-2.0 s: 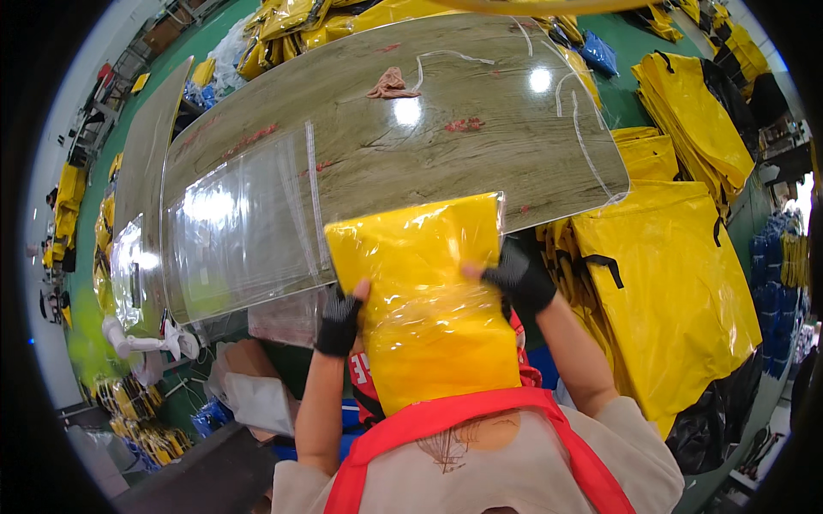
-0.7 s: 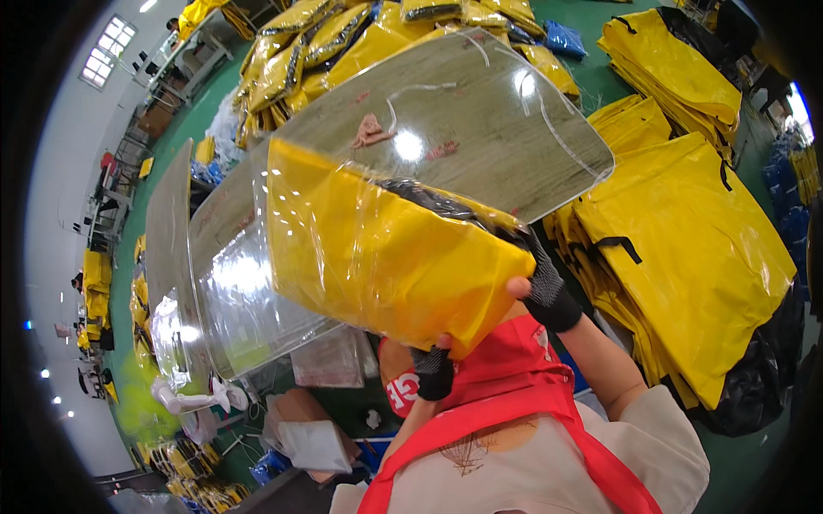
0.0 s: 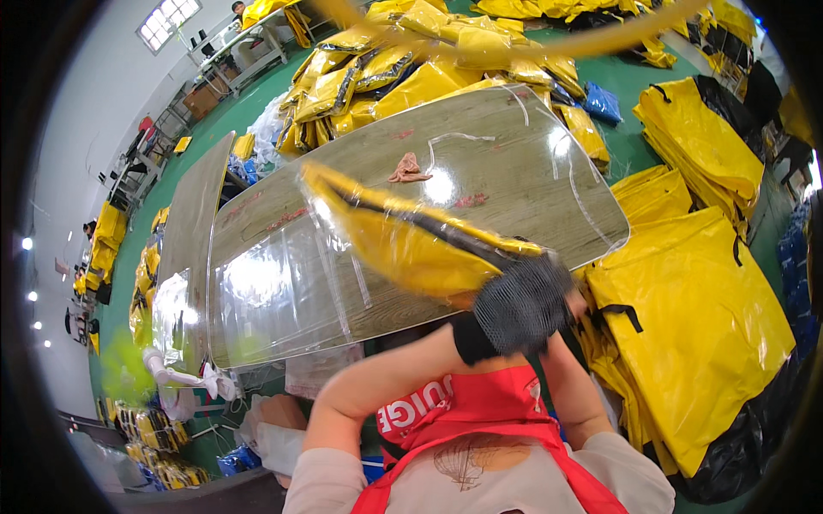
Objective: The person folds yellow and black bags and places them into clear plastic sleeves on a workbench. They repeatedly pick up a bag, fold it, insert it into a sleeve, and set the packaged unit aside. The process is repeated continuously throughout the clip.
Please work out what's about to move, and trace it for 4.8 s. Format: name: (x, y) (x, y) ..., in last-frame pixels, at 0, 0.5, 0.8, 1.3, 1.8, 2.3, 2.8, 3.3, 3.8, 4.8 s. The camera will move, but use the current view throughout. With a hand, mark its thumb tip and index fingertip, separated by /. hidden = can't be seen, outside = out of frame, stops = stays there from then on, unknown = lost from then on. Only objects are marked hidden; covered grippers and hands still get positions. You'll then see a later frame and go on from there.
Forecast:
folded yellow and black bag: (418, 244) (457, 157) (455, 238) (472, 237) (374, 262) (439, 319) (452, 343) (450, 337) (434, 329) (408, 336)
clear plastic sleeve: (392, 238) (445, 142) (449, 229) (472, 237) (369, 244) (438, 311) (451, 335) (449, 330) (433, 323) (406, 323)
left hand: (563, 327)/(581, 291) (509, 349)/(511, 326) (451, 283)/(456, 203) (427, 261)/(381, 173) (166, 254)/(180, 236) (339, 231)/(343, 233) (405, 261)/(402, 269) (371, 269)/(358, 269) (372, 247)/(379, 246) (328, 237)/(349, 241)
right hand: (510, 271)/(524, 250) (549, 219)/(552, 203) (522, 240)/(525, 214) (542, 227)/(549, 193) (554, 142)/(541, 106) (427, 201)/(442, 193) (418, 258)/(428, 262) (409, 250)/(414, 230) (384, 227)/(396, 227) (344, 236)/(346, 228)

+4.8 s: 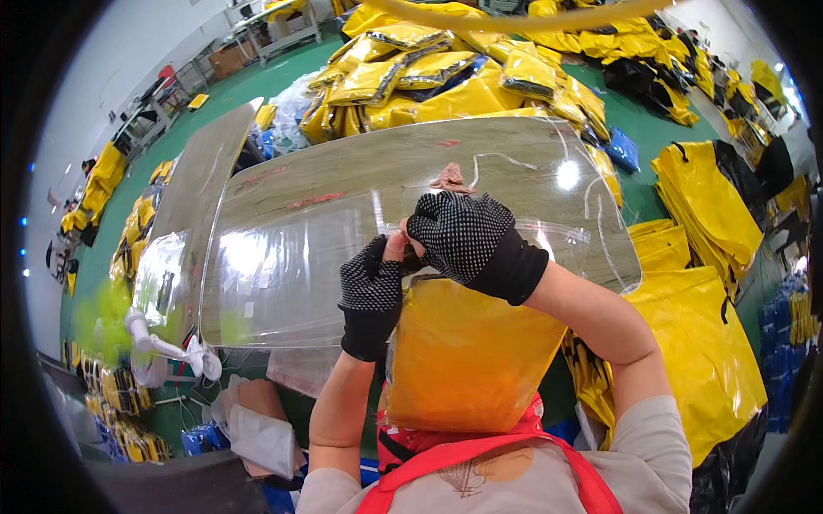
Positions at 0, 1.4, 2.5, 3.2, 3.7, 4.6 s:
folded yellow and black bag: (469, 350) (454, 353) (343, 36) hidden hidden hidden
clear plastic sleeve: (469, 337) (455, 348) (343, 36) hidden hidden hidden
large yellow and black bag: (701, 360) (701, 360) (701, 360) (695, 370) (647, 314) (532, 255)
left hand: (399, 237)/(413, 245) (334, 333)/(342, 329) (249, 37)/(250, 23) (439, 286)/(441, 278) (438, 166)/(463, 192) (236, 214)/(226, 210)
right hand: (420, 239)/(422, 232) (524, 322)/(515, 296) (589, 344)/(604, 336) (652, 336)/(649, 338) (410, 437)/(391, 429) (687, 267)/(690, 274)

